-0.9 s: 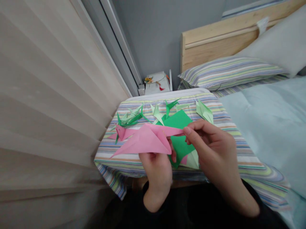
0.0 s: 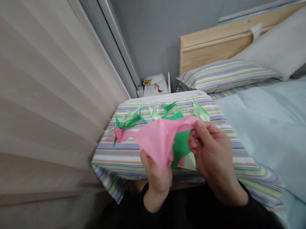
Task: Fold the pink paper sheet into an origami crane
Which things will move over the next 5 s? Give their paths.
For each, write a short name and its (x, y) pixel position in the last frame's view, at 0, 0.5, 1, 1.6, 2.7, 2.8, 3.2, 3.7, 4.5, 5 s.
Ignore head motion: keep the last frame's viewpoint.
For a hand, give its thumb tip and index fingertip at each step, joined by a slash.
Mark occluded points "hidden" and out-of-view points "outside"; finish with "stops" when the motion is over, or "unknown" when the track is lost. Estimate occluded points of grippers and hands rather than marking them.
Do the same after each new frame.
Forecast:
creased pink paper sheet: (160, 138) (196, 197) (185, 174) (179, 174) (173, 204) (172, 205) (173, 210) (169, 200) (167, 212) (163, 214)
right hand: (192, 121)/(193, 135) (178, 148)/(188, 156) (177, 156)/(184, 162) (172, 175)/(179, 175) (153, 198)/(169, 195) (152, 200)/(169, 198) (152, 202)/(177, 198) (151, 192)/(172, 190) (164, 171)/(170, 169) (169, 167)/(171, 171)

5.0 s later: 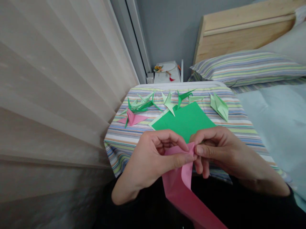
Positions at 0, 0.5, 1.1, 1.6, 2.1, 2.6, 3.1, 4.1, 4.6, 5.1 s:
creased pink paper sheet: (184, 192) (183, 193) (190, 191) (191, 187) (192, 188) (195, 184) (195, 183) (201, 178) (204, 180) (187, 160)
left hand: (201, 165)/(191, 154) (203, 170)/(193, 157) (202, 166)/(194, 153) (201, 162)/(187, 145) (203, 162)/(186, 145) (204, 158)/(188, 142) (199, 148)/(187, 145) (190, 145)/(181, 137) (192, 164)/(189, 125) (191, 154)/(179, 142)
right hand: (192, 150)/(192, 155) (191, 156)/(192, 157) (186, 159)/(200, 159) (186, 140)/(191, 148) (188, 148)/(192, 151) (183, 145)/(190, 148) (181, 149)/(188, 152) (180, 160)/(192, 160) (187, 166)/(198, 168) (231, 137)/(221, 122)

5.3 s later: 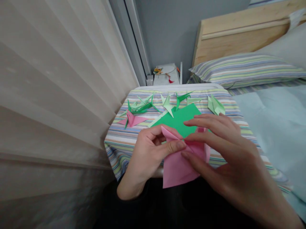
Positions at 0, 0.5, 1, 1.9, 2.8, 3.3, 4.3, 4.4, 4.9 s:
creased pink paper sheet: (182, 164) (184, 172) (184, 169) (188, 176) (184, 166) (184, 158) (181, 132) (184, 130) (181, 139)
left hand: (190, 147)/(180, 141) (186, 136)/(180, 139) (185, 132)/(183, 137) (172, 122)/(171, 128) (175, 127)/(171, 131) (195, 143)/(189, 143) (183, 135)/(182, 136) (182, 135)/(179, 135) (184, 134)/(180, 133)
right hand: (188, 149)/(184, 146) (192, 148)/(190, 153) (191, 144)/(190, 154) (189, 143)/(187, 152) (184, 153)/(184, 163) (188, 148)/(188, 156) (189, 137)/(189, 136) (188, 137)/(187, 132) (190, 137)/(190, 141)

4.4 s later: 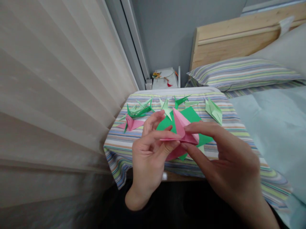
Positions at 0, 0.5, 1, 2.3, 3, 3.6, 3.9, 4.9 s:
creased pink paper sheet: (181, 134) (179, 143) (183, 153) (195, 159) (196, 161) (192, 161) (192, 161) (188, 160)
left hand: (180, 139)/(176, 138) (181, 138)/(177, 137) (178, 134)/(172, 123) (168, 133)/(173, 134) (181, 139)/(179, 141) (180, 140)/(183, 141) (181, 140)/(184, 140) (179, 142)/(184, 145)
right hand: (186, 141)/(184, 136) (187, 141)/(187, 145) (189, 142)/(188, 146) (186, 142)/(190, 151) (187, 142)/(186, 147) (187, 142)/(185, 148) (187, 142)/(187, 149) (186, 145)/(185, 150)

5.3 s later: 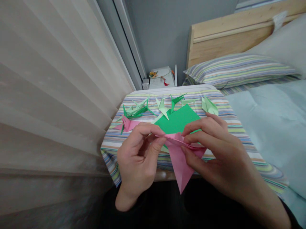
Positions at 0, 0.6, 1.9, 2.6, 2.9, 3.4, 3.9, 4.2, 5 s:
creased pink paper sheet: (181, 156) (172, 149) (179, 124) (176, 124) (174, 128) (178, 129) (172, 129) (167, 129) (171, 128)
left hand: (164, 138)/(164, 136) (173, 136)/(165, 125) (167, 127)/(167, 122) (164, 124)/(166, 127) (160, 120)/(166, 119) (151, 116)/(164, 120) (151, 116)/(155, 119) (150, 115)/(152, 114) (174, 132)/(160, 110)
right hand: (184, 145)/(184, 151) (188, 140)/(184, 142) (191, 121)/(199, 118) (185, 122)/(186, 125) (186, 123)/(189, 135) (195, 114)/(201, 135) (190, 121)/(194, 124) (179, 147)/(180, 124) (182, 134)/(185, 125)

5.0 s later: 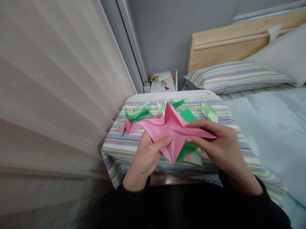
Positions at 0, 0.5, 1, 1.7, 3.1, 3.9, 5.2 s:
creased pink paper sheet: (172, 132) (184, 128) (187, 129) (185, 125) (190, 134) (195, 159) (198, 130)
left hand: (175, 135)/(161, 113) (170, 138)/(160, 113) (161, 128)/(159, 117) (158, 128)/(159, 114) (183, 148)/(191, 141) (181, 141)/(181, 129) (182, 146)/(192, 141)
right hand: (183, 137)/(186, 129) (198, 125)/(202, 124) (202, 126)/(207, 120) (202, 122)/(208, 114) (188, 138)/(182, 137) (189, 140)/(183, 142) (195, 139)/(191, 145)

